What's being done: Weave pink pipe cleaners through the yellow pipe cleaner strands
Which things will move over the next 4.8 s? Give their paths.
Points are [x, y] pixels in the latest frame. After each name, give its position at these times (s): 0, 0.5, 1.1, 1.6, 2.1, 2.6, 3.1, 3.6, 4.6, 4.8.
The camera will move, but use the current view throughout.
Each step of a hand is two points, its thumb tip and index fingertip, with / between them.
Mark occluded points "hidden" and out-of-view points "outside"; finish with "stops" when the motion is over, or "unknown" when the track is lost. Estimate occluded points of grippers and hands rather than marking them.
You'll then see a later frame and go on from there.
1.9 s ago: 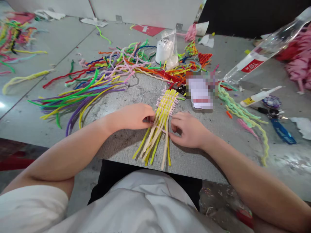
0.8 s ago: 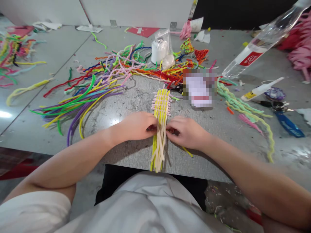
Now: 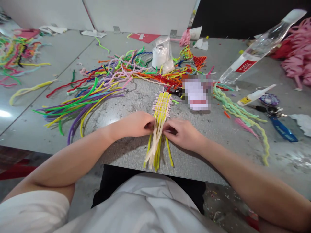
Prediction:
yellow, cream and pink pipe cleaner weave: [159, 125] [160, 121] [159, 120] [158, 119] [158, 118] [156, 118] [157, 119] [156, 118] [157, 114] [156, 115]
left hand: [154, 130]/[148, 130] [163, 128]/[159, 117] [164, 129]/[158, 118] [162, 126]/[152, 113] [158, 124]/[151, 119] [161, 128]/[149, 115] [162, 129]/[149, 116] [163, 128]/[148, 117] [148, 116]/[149, 115] [148, 112]/[148, 111]
right hand: [165, 132]/[165, 133] [164, 126]/[167, 125] [164, 126]/[162, 127] [164, 123]/[164, 125] [161, 123]/[165, 126] [162, 121]/[165, 122] [162, 120]/[166, 122] [160, 116]/[163, 119] [162, 114]/[160, 115] [162, 115]/[161, 116]

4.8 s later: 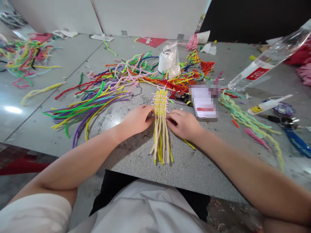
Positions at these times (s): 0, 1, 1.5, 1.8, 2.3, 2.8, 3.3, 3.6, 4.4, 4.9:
yellow, cream and pink pipe cleaner weave: [160, 120] [163, 129] [164, 128] [164, 129] [165, 128] stops
left hand: [152, 117]/[153, 116] [155, 126]/[154, 129] [157, 123]/[155, 125] [157, 124]/[155, 125] [156, 124]/[157, 126] [158, 124]/[156, 125] [157, 123]/[155, 125] [159, 127]/[160, 118] [164, 127]/[163, 119] [169, 132]/[167, 117]
right hand: [167, 121]/[166, 122] [156, 174]/[144, 150] [155, 184]/[146, 145] [162, 196]/[164, 183] [170, 129]/[171, 131] [171, 127]/[170, 129] [172, 124]/[172, 127] [170, 129]/[168, 123] [163, 125]/[170, 121] [168, 129]/[173, 132]

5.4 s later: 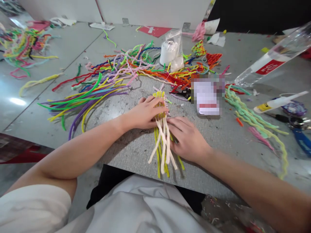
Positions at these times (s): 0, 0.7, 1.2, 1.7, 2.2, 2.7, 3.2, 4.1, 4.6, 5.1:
yellow, cream and pink pipe cleaner weave: [162, 123] [161, 123] [161, 123] [161, 123] [160, 122] [160, 122] [163, 128] stops
left hand: [163, 123]/[167, 113] [163, 122]/[167, 114] [163, 120]/[166, 108] [163, 121]/[167, 109] [162, 121]/[167, 110] [161, 122]/[168, 111] [162, 128]/[171, 116] [164, 128]/[169, 118] [163, 128]/[169, 118] [162, 128]/[159, 117]
right hand: [164, 135]/[160, 127] [165, 133]/[162, 133] [159, 143]/[159, 139] [159, 145]/[153, 137] [171, 142]/[174, 148] [165, 138]/[164, 139] [167, 129]/[168, 131] [169, 126]/[169, 130] [167, 124]/[170, 129] [164, 128]/[159, 125]

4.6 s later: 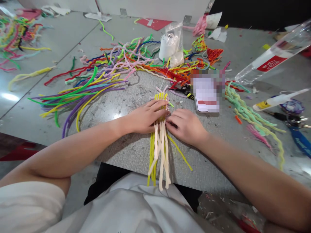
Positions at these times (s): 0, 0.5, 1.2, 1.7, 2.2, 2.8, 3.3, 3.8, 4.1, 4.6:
left hand: [161, 125]/[168, 115] [160, 125]/[158, 114] [157, 128]/[155, 125] [157, 129]/[158, 130] [155, 128]/[154, 129] [153, 129]/[149, 131] [154, 128]/[151, 130] stops
right hand: [165, 121]/[169, 126] [163, 125]/[157, 122] [162, 131]/[157, 126] [163, 131]/[160, 129] [166, 133]/[160, 129] [170, 130]/[169, 133] [170, 129]/[170, 133] [165, 126]/[165, 130] [164, 126]/[163, 130] [162, 128]/[163, 131]

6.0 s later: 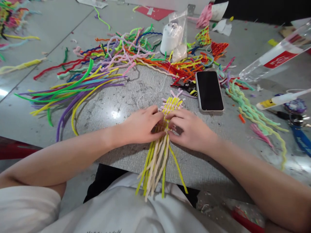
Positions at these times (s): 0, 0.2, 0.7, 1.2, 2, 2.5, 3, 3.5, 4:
left hand: [164, 132]/[158, 125] [164, 132]/[157, 125] [154, 129]/[158, 122] [155, 130]/[157, 127] [155, 129]/[158, 126] [156, 129]/[159, 127] [159, 131]/[159, 126] [158, 129]/[160, 125] [154, 130]/[154, 127]
right hand: [169, 130]/[171, 132] [169, 127]/[171, 131] [171, 134]/[168, 135] [171, 132]/[168, 135] [167, 129]/[164, 132] [168, 129]/[168, 134] [165, 130]/[163, 132] [165, 129]/[163, 131] [171, 133]/[169, 134]

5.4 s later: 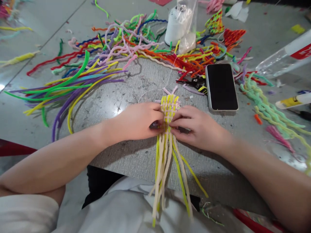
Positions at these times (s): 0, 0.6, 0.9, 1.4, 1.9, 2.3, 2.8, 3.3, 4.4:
yellow, cream and pink pipe cleaner weave: [166, 132] [166, 133] [167, 133] [166, 133] [166, 134] [167, 134] [167, 133] [166, 132] [171, 138]
left hand: [161, 129]/[158, 128] [161, 129]/[157, 128] [160, 128]/[158, 128] [156, 126]/[156, 128] [163, 130]/[160, 126] [162, 128]/[160, 128] [160, 128]/[160, 127] [159, 124]/[159, 126] [163, 127]/[164, 120]
right hand: [171, 127]/[170, 132] [170, 127]/[172, 133] [172, 128]/[171, 133] [172, 128]/[172, 134] [168, 127]/[169, 131] [168, 126]/[169, 131] [169, 127]/[169, 132] [170, 126]/[170, 131] [165, 130]/[168, 135]

